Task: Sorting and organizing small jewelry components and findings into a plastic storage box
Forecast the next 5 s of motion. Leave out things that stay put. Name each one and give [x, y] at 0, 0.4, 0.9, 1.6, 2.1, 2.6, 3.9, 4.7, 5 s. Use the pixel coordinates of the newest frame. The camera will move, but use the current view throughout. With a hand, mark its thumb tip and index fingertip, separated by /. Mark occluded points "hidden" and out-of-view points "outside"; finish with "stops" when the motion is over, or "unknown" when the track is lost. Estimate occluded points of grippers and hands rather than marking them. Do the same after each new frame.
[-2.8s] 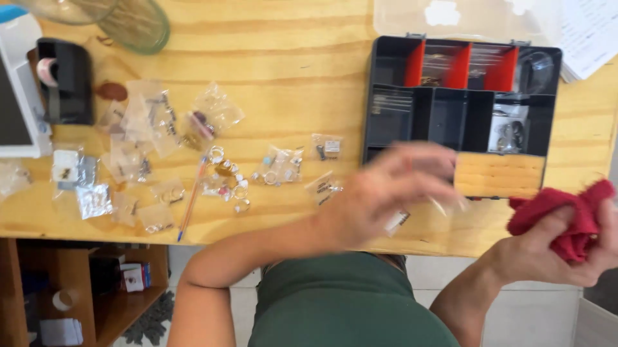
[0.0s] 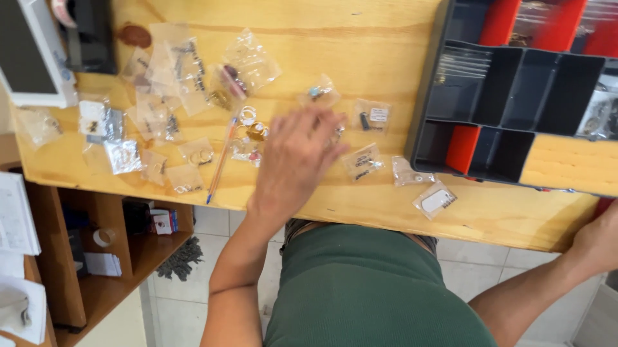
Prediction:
red cloth: [606, 206] outside outside outside outside [507, 243] outside outside outside
small clear bag with white card: [435, 200] [435, 200] [435, 200] [417, 189] [405, 181] [463, 197] [492, 187] [467, 209] [459, 198]
small clear bag with pearl-like piece: [410, 172] [410, 172] [396, 168] [388, 180] stops
left hand: [347, 144]/[341, 120] [363, 169]/[354, 150] [385, 188]/[403, 178] [428, 203]/[425, 214] [418, 214]/[415, 222] [447, 184]/[476, 180] [484, 190]/[516, 173] [462, 218]/[463, 193] [446, 212]/[436, 184]
right hand: outside/[608, 218] outside outside outside outside [472, 224]/[537, 245] outside [504, 223]/[527, 223] [485, 197]/[492, 201]

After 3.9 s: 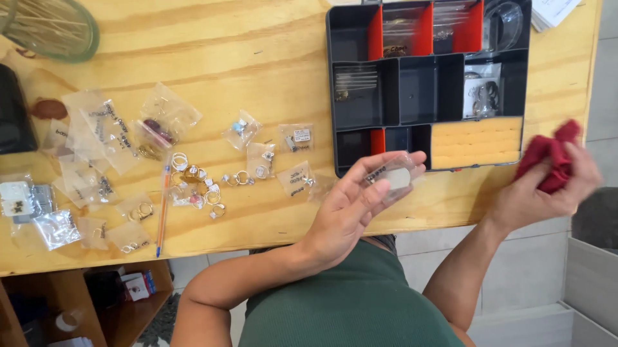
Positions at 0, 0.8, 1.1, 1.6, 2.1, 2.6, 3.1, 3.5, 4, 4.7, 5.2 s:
red cloth: [548, 160] [533, 146] [533, 146] [533, 146] [533, 146] [533, 146] [533, 146] [535, 161] [377, 217] [430, 153] [540, 187]
small clear bag with white card: [394, 177] [382, 202] [364, 195] [348, 97] [343, 95] hidden hidden hidden hidden hidden hidden
small clear bag with pearl-like piece: [323, 188] [323, 188] [323, 188] [323, 188] [323, 188] [323, 188] [323, 188] [334, 220] [354, 223] [388, 228] [391, 199]
left hand: [384, 182]/[405, 162] [379, 211]/[380, 188] [361, 209]/[349, 186] [279, 204]/[282, 200] [275, 205]/[279, 200] [272, 178]/[271, 179] [310, 192]/[315, 185] [342, 212]/[333, 215] [349, 207]/[397, 164] [410, 238]/[427, 196] [380, 205]/[397, 175]
right hand: [554, 159]/[564, 145] [408, 207]/[425, 202] [387, 189]/[392, 191] [361, 92]/[370, 93] [350, 87]/[362, 91] [380, 113]/[395, 105] [535, 184]/[545, 189] [539, 172]/[549, 162] [398, 199]/[430, 195] [432, 186]/[445, 160] [516, 166]/[582, 153]

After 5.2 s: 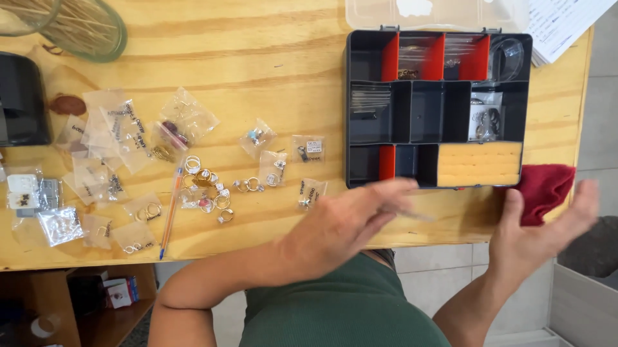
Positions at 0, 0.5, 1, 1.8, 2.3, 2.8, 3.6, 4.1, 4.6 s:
small clear bag with pearl-like piece: [408, 211] [405, 183] [420, 180] [429, 185] [469, 123] [478, 102] [459, 65] [403, 90] hidden
left hand: [394, 217]/[415, 188] [389, 198]/[386, 183] [408, 173]/[405, 170] [410, 174]/[406, 179] [372, 108]/[383, 99] [387, 98]/[384, 101] [392, 96]/[392, 97] [388, 99]/[384, 110] [381, 98]/[383, 112]
right hand: [519, 186]/[582, 177] [425, 178]/[428, 178] [420, 183]/[430, 175] [415, 185]/[423, 173] [479, 125]/[485, 119] [488, 98]/[494, 96] [476, 62]/[478, 58] [414, 83]/[411, 85] [413, 80]/[412, 93]

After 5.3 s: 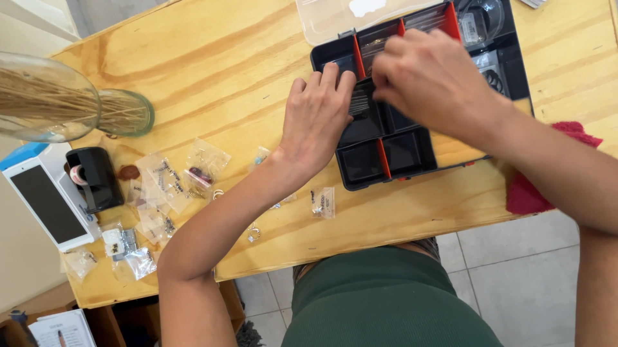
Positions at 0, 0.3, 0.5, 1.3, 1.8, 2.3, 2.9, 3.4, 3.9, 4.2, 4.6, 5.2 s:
red cloth: [552, 166] [552, 166] [552, 166] [552, 166] [563, 186] [356, 175] [401, 231] [524, 205] [422, 195] [363, 195] [325, 210] [305, 205]
small clear labeled bag with silver studs: [323, 202] [323, 202] [323, 202] [321, 203] [306, 189] [321, 185] [338, 181] [386, 249] [367, 199] [330, 203] [278, 209] [355, 205]
left hand: [345, 114]/[342, 94] [329, 99]/[337, 105] [330, 90]/[334, 100] [300, 205]/[311, 185] [298, 188]/[309, 176] [308, 208]/[360, 153] [320, 179]/[356, 147] [368, 227]/[409, 229] [340, 190]/[371, 162] [327, 176]/[366, 141] [270, 209]/[288, 199] [334, 216]/[319, 199]
right hand: [374, 104]/[385, 83] [369, 123]/[388, 109] [368, 119]/[383, 105] [460, 183]/[457, 172] [587, 165]/[588, 170] [362, 210]/[351, 173] [399, 238]/[379, 195] [558, 225]/[562, 177] [413, 207]/[420, 174] [340, 234]/[335, 194] [339, 277]/[327, 216] [365, 191]/[362, 190]

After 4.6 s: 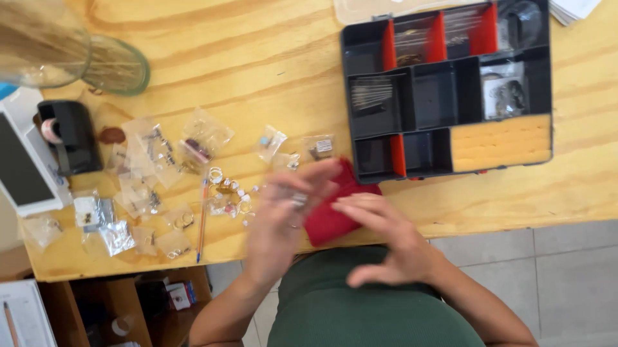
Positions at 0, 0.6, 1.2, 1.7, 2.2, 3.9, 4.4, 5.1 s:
red cloth: [338, 204] [316, 197] [316, 197] [316, 197] [318, 210] [490, 186] [563, 187] [550, 175]
small clear labeled bag with silver studs: [295, 200] [373, 203] [373, 113] stops
small clear bag with crystal jewelry: [287, 162] [287, 162] [287, 162] [287, 162] [287, 162] [402, 224] [393, 83] [390, 92]
left hand: [292, 200]/[311, 190] [353, 212]/[341, 194] [310, 205]/[309, 203] [309, 203]/[305, 198] [269, 174]/[262, 173] [401, 226]/[426, 183] [388, 88]/[405, 71] [403, 107]/[394, 108]
right hand: [349, 275]/[343, 211] [385, 190]/[383, 189] [372, 113]/[381, 105] [368, 118]/[397, 107] [342, 236]/[332, 223] [487, 172]/[509, 152] [585, 213]/[547, 202] [571, 199]/[560, 193]

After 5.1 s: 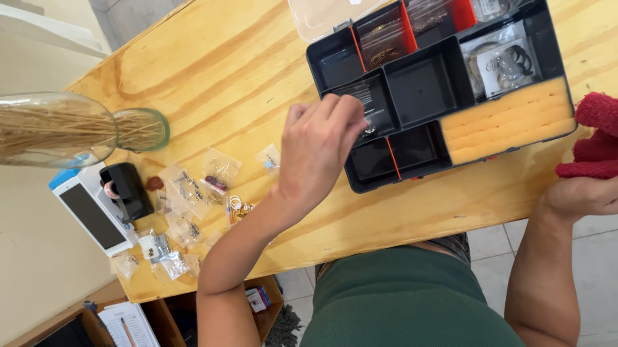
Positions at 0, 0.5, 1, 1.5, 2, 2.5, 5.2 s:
red cloth: [593, 142] [589, 140] [592, 139] [590, 139] [588, 138] [582, 138] [245, 243]
left hand: [367, 118]/[355, 122] [366, 130]/[352, 127] [362, 112]/[366, 128] [373, 111]/[369, 125] [367, 99]/[366, 114] [353, 90]/[359, 111] [299, 196]/[313, 162]
right hand: outside/[616, 160] outside outside/[613, 132] outside/[602, 132] outside/[608, 137] outside [310, 222]/[301, 181]

